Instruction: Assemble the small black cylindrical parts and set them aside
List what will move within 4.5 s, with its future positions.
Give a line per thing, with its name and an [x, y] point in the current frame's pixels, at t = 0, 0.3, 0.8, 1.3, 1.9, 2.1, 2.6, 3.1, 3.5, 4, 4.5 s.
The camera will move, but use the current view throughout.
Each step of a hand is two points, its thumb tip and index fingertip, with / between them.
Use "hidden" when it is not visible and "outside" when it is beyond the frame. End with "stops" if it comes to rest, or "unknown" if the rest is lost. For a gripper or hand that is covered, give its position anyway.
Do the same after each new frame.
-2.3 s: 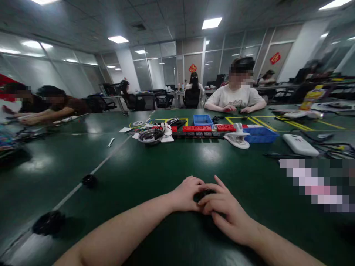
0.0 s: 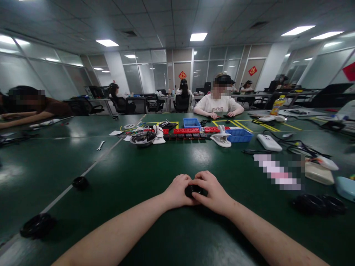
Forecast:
left hand: [198, 203]/[196, 188] [196, 204]/[198, 192] [200, 211]/[200, 180] [203, 210]/[195, 189] [197, 208]/[195, 195] [198, 211]/[201, 184] [201, 209]/[193, 190] [199, 203]/[195, 192] [202, 208]/[198, 183] [203, 204]/[196, 189] [198, 206]/[199, 192]
right hand: [194, 193]/[189, 186] [199, 198]/[187, 201] [196, 189]/[193, 176] [193, 191]/[197, 186] [201, 199]/[195, 206] [197, 196]/[190, 189] [193, 196]/[196, 187] [202, 195]/[192, 197] [195, 189]/[195, 178] [194, 190]/[196, 185] [199, 199]/[191, 201]

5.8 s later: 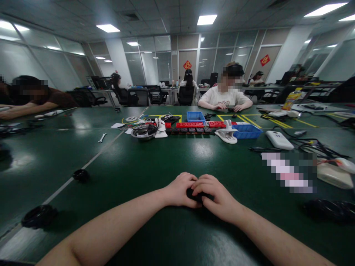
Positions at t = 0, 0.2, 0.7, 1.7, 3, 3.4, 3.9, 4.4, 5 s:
left hand: [199, 207]/[199, 195] [201, 209]/[202, 192] [207, 212]/[198, 188] [203, 217]/[205, 181] [203, 216]/[205, 179] [209, 217]/[200, 189] [198, 211]/[203, 197] [209, 219]/[201, 186] [201, 210]/[202, 191]
right hand: [204, 199]/[194, 199] [202, 201]/[193, 202] [195, 194]/[199, 187] [200, 191]/[197, 179] [199, 194]/[194, 185] [196, 197]/[201, 188] [204, 202]/[192, 196] [197, 193]/[199, 182] [201, 200]/[195, 191]

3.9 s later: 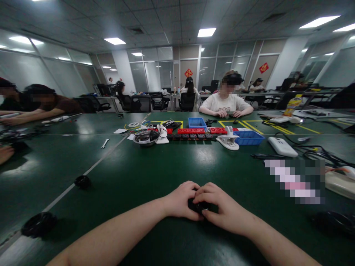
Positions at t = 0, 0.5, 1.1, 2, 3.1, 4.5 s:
left hand: [200, 221]/[205, 206] [211, 230]/[203, 194] [203, 221]/[204, 200] [211, 228]/[200, 195] [207, 225]/[205, 191] [200, 224]/[202, 209]
right hand: [206, 212]/[193, 205] [199, 202]/[200, 190] [203, 209]/[197, 200] [197, 202]/[201, 194] [201, 205]/[196, 193] [207, 216]/[199, 227]

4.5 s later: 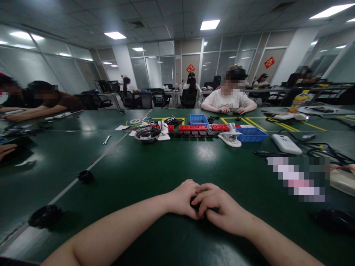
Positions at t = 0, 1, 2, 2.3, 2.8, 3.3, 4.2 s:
black cylindrical threaded assembly: [200, 205] [196, 163] [198, 162] [198, 161] [195, 161] [193, 163] [197, 160]
left hand: [201, 219]/[203, 205] [198, 171]/[192, 166] [198, 168]/[191, 150] [199, 168]/[191, 159] [197, 169]/[194, 162] [197, 171]/[197, 164] [199, 171]/[194, 163]
right hand: [208, 212]/[200, 222] [192, 164]/[194, 160] [201, 153]/[202, 149] [194, 160]/[198, 155] [197, 160]/[193, 157] [197, 160]/[192, 161] [191, 160]/[197, 158]

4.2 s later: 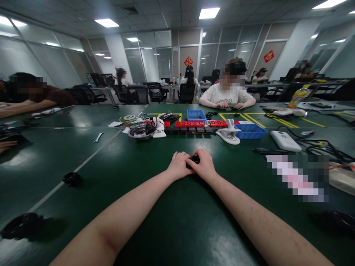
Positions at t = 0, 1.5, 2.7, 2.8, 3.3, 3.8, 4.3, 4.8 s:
black cylindrical threaded assembly: [194, 160] [193, 161] [192, 161] [193, 162] [191, 161] [189, 165] [191, 162] [192, 161]
right hand: [188, 159]/[193, 157] [188, 158]/[194, 158] [188, 159]/[191, 152] [188, 160]/[192, 153] [188, 161]/[188, 157] [193, 162]/[188, 167] [187, 161]/[189, 154] [189, 158]/[194, 157]

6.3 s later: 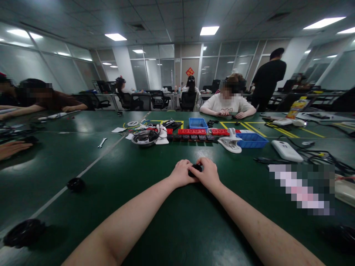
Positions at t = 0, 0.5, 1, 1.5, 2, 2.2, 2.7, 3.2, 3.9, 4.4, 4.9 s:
right hand: [191, 167]/[196, 166] [196, 172]/[189, 173] [191, 170]/[194, 163] [192, 171]/[194, 167] [194, 172]/[190, 166] [194, 169]/[194, 161] [194, 168]/[197, 160] [191, 171]/[194, 167] [194, 169]/[195, 159] [192, 169]/[195, 163] [198, 171]/[191, 169]

